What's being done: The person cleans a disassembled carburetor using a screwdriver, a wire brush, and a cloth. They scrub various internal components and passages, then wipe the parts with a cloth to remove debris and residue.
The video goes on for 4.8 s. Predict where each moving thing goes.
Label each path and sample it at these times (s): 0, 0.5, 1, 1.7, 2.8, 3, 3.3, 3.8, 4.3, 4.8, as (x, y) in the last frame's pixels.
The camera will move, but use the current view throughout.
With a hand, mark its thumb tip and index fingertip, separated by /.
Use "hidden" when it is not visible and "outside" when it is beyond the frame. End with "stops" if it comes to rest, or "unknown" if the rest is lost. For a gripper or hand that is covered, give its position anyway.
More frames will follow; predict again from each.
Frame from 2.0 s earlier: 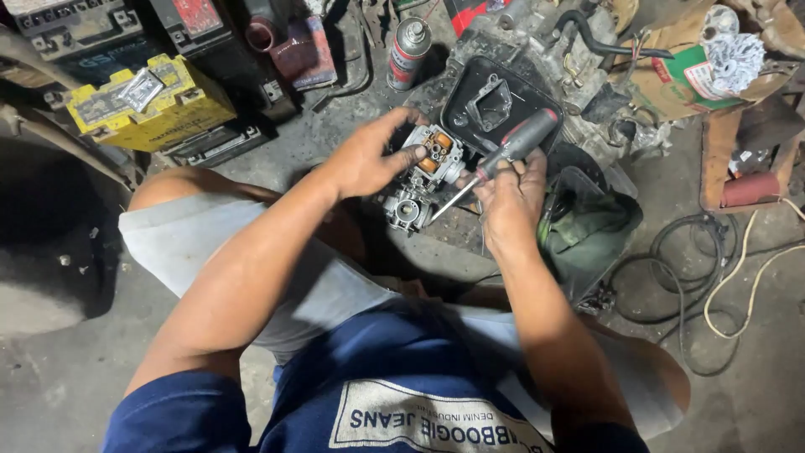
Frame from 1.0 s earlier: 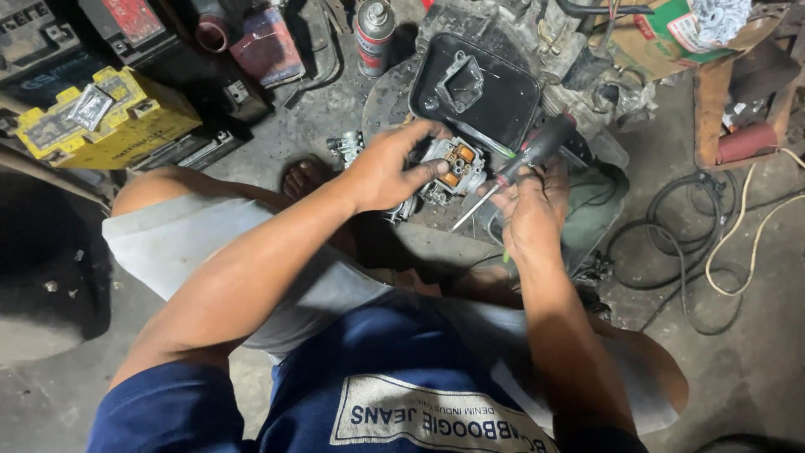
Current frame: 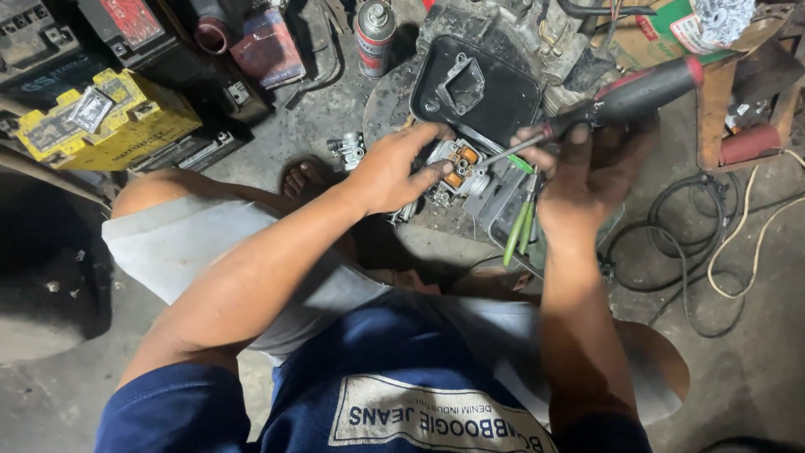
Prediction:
red and black screwdriver: (610, 106) (560, 104) (516, 128) (515, 129) (515, 124) (517, 122) (519, 122) (505, 132) (512, 121) (503, 124)
left hand: (449, 169)/(449, 132) (443, 176)/(448, 136) (435, 175)/(441, 139) (429, 175)/(451, 138) (438, 171)/(445, 142) (439, 172)/(446, 143) (436, 173)/(443, 144) (439, 169)/(442, 141) stops
right hand: (587, 126)/(643, 104) (531, 122)/(601, 90) (488, 143)/(559, 103) (533, 147)/(553, 95) (515, 134)/(544, 75) (526, 139)/(555, 71) (531, 141)/(557, 69) (499, 158)/(530, 84) (527, 144)/(556, 68) (511, 148)/(529, 84)

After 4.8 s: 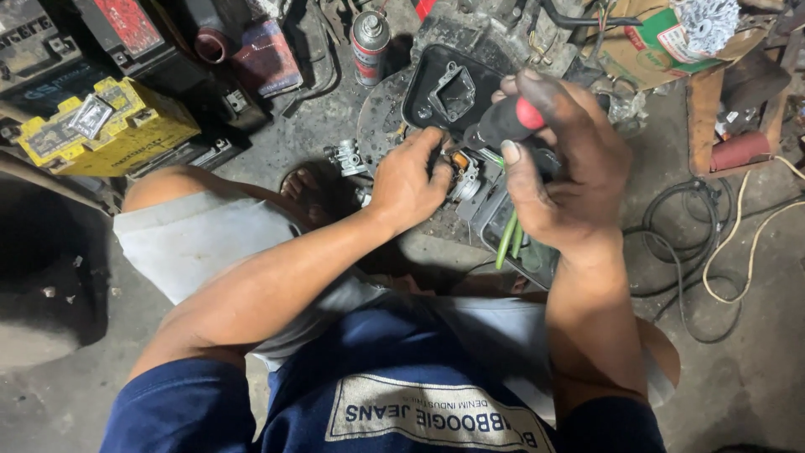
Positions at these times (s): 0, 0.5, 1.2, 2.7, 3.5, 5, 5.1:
right hand: (511, 147)/(527, 85) (509, 140)/(536, 70) (503, 138)/(532, 68) (515, 136)/(544, 71) (502, 135)/(534, 67) (478, 137)/(515, 84) (471, 143)/(514, 87)

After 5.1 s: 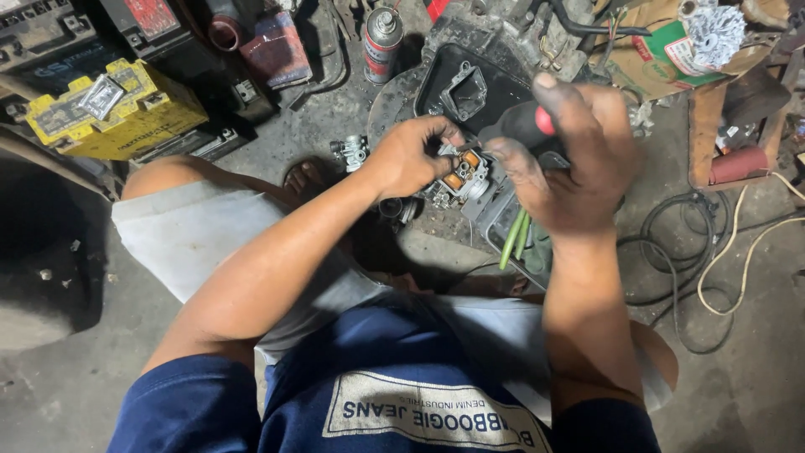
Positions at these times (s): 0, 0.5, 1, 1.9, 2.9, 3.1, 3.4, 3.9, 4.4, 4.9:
red and black screwdriver: (517, 126) (515, 126) (517, 128) (511, 137) (509, 131) (509, 131) (505, 128) (512, 121) (514, 119) (572, 99)
right hand: (490, 138)/(538, 83) (512, 140)/(540, 85) (499, 151)/(533, 83) (496, 141)/(522, 92) (511, 147)/(524, 83) (483, 137)/(523, 90) (503, 142)/(522, 84) (496, 140)/(535, 66) (476, 139)/(572, 45) (523, 129)/(566, 92)

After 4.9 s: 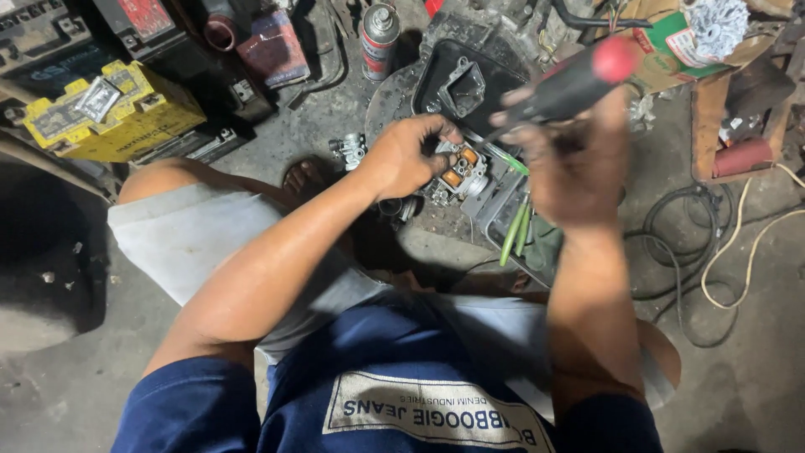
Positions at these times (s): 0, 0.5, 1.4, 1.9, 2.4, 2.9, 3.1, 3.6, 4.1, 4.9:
metal carburetor body with orange floats: (460, 167) (467, 164) (472, 166) (478, 162) stops
red and black screwdriver: (560, 93) (598, 147) (556, 226) (567, 212) stops
green-handled cleaning brush: (498, 151) (498, 151) (498, 151) (498, 151) (498, 151) (498, 151) (498, 151) (502, 143) (564, 136) (571, 134)
left hand: (442, 163)/(452, 143) (448, 161)/(455, 138) (457, 161)/(464, 135) (456, 152)/(463, 123) (443, 85)/(460, 70) (446, 104)/(462, 104) (449, 103)/(472, 107) (445, 99)/(485, 95) (456, 119)/(481, 128) (483, 121)/(469, 124)
right hand: (518, 125)/(559, 86) (587, 178)/(596, 133) (549, 231)/(564, 213) (579, 210)/(586, 193) (589, 153)/(598, 131) (530, 209)/(555, 221) (533, 195)/(557, 206) (523, 157)/(529, 145) (596, 148)/(611, 132) (602, 149)/(618, 132)

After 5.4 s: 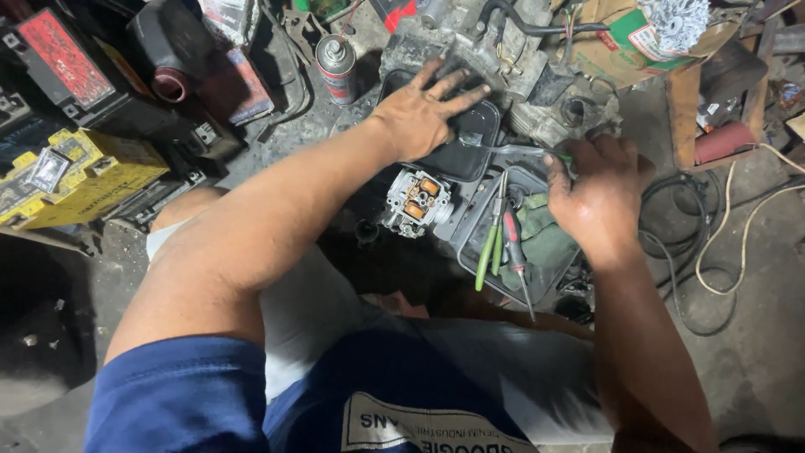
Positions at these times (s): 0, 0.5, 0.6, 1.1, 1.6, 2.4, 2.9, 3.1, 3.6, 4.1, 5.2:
green-handled cleaning brush: (521, 150) (519, 149) (519, 148) (517, 150) (516, 153) (512, 128) (495, 139) (490, 142) (503, 135) (498, 139) (510, 137)
small brass carburetor jet: hidden hidden hidden hidden hidden (443, 74) (441, 103) (445, 112) (442, 124) (441, 122) (441, 114)
left hand: (437, 136)/(436, 134) (437, 127)/(468, 93) (437, 122)/(445, 102) (434, 122)/(450, 104) (438, 115)/(450, 99) (431, 89)/(456, 57) (429, 133)/(452, 91) (438, 143)/(450, 105) (439, 142)/(450, 107) (439, 143)/(452, 108) (430, 130)/(454, 96)
right hand: (551, 164)/(567, 146) (550, 162)/(565, 147) (550, 161)/(564, 144) (546, 164)/(559, 151) (541, 177)/(538, 149) (548, 164)/(548, 138) (521, 163)/(521, 142) (509, 157)/(504, 146) (522, 150)/(521, 143) (518, 155)/(520, 147) (530, 151)/(534, 144)

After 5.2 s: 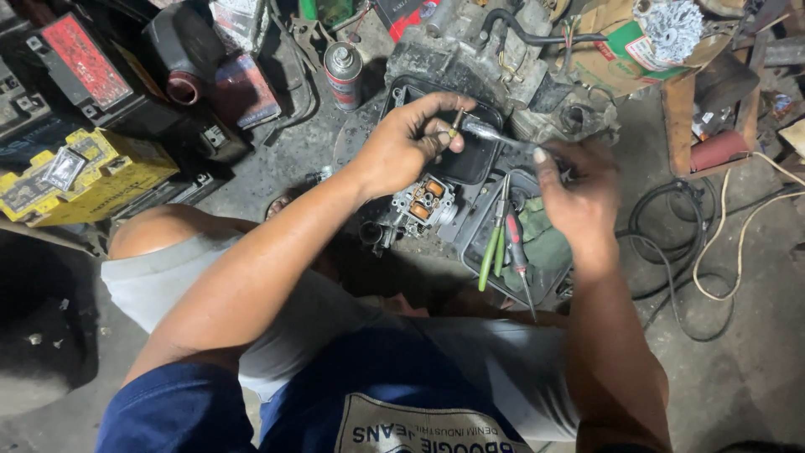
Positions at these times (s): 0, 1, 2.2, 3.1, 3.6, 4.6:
green-handled cleaning brush: (521, 145) (506, 150) (521, 141) (504, 147) (506, 153) (539, 135)
small brass carburetor jet: (457, 122) (461, 127) (460, 117) (469, 122) (474, 127) hidden
left hand: (446, 136)/(469, 105) (453, 144)/(476, 111) (452, 133)/(472, 94) (460, 152)/(472, 108) (467, 158)/(473, 115) (443, 138)/(449, 144)
right hand: (540, 158)/(544, 151) (523, 159)/(526, 150) (541, 153)/(545, 146) (523, 157)/(524, 149) (525, 161)/(526, 154) (560, 154)/(568, 149)

